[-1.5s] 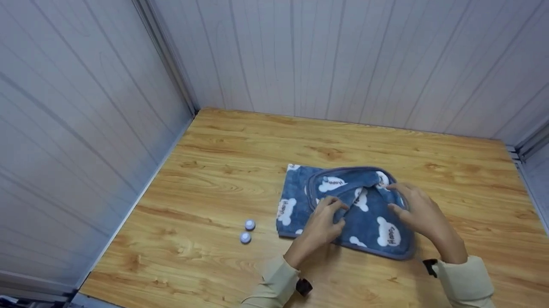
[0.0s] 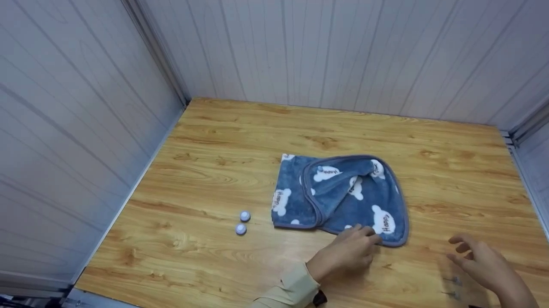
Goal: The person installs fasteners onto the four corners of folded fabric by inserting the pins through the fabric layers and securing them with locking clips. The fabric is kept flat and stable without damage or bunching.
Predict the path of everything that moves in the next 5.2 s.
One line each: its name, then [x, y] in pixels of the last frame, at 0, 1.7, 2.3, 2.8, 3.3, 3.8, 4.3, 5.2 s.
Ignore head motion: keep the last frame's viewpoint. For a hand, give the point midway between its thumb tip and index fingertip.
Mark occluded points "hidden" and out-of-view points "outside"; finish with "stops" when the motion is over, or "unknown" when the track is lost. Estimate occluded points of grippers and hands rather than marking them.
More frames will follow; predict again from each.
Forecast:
fastener pin with blue head: [454, 280] hidden [445, 271] [449, 264] [435, 243] [418, 224] [408, 216] [390, 209]
left hand: [373, 248] [392, 238] [385, 220] [384, 216] [380, 211] [378, 206] [377, 205] [383, 207]
right hand: [443, 245] [450, 288] [445, 277] [442, 264] [431, 242] [416, 224] [403, 214] [387, 198]

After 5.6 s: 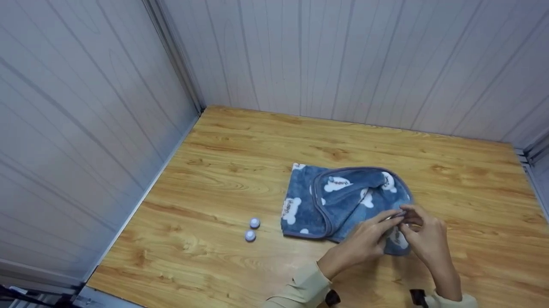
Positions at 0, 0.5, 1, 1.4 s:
left hand: [394, 224] [387, 230] [362, 229] unknown

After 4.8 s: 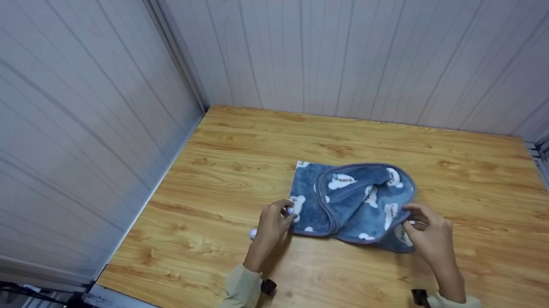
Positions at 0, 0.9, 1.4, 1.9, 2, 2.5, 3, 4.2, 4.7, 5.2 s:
round lavender locking clip: [290, 210] [302, 209] [312, 207] [322, 206] [324, 206] [333, 207] [345, 208] [368, 212] [369, 213] [375, 215]
left hand: [292, 209] [305, 206] [315, 206] [324, 206] [326, 206] [335, 206] [348, 207] [369, 213] [373, 214] [379, 216]
right hand: [402, 213] [402, 213] [402, 213] [402, 214] [400, 214] [399, 214] [395, 213] [385, 213] stops

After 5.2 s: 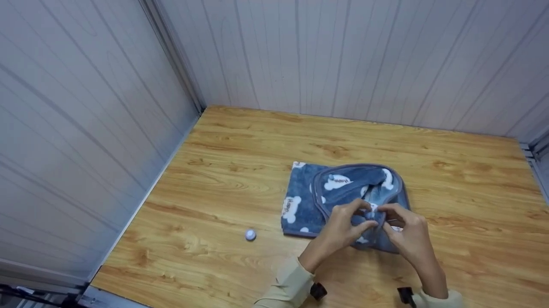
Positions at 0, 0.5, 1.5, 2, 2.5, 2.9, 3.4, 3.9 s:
left hand: [373, 217] [369, 222] [318, 186] [314, 189] [327, 192] [343, 203] [361, 215] [378, 232]
right hand: [378, 214] [381, 211] [366, 172] [365, 184] [373, 184] [379, 188] [396, 199] [410, 212]

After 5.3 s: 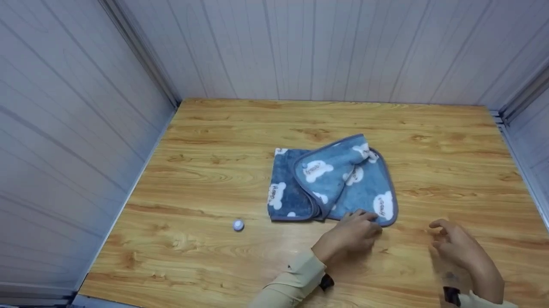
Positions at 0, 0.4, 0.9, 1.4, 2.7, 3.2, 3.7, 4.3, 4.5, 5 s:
fastener pin with blue head: hidden [450, 276] [451, 274] [444, 267] [431, 235] [420, 218] [406, 205] [389, 198] [384, 196] [384, 196]
left hand: [374, 236] [376, 236] [382, 238] [385, 223] [370, 198] [370, 195] [368, 191] [370, 191] [371, 192] [375, 195]
right hand: [428, 232] [435, 256] [440, 274] [440, 270] [427, 233] [416, 218] [401, 203] [385, 196] [382, 195] [380, 189]

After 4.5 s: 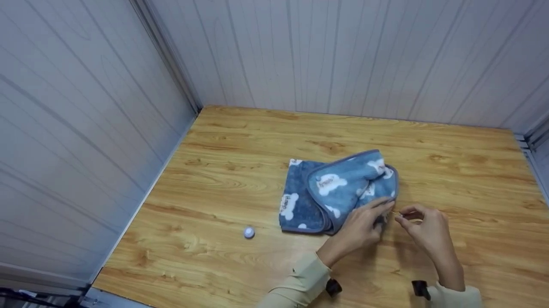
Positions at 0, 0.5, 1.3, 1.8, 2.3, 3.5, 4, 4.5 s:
left hand: [385, 209] [388, 213] [385, 210] [386, 210] [388, 215] [369, 235] [345, 232] unknown

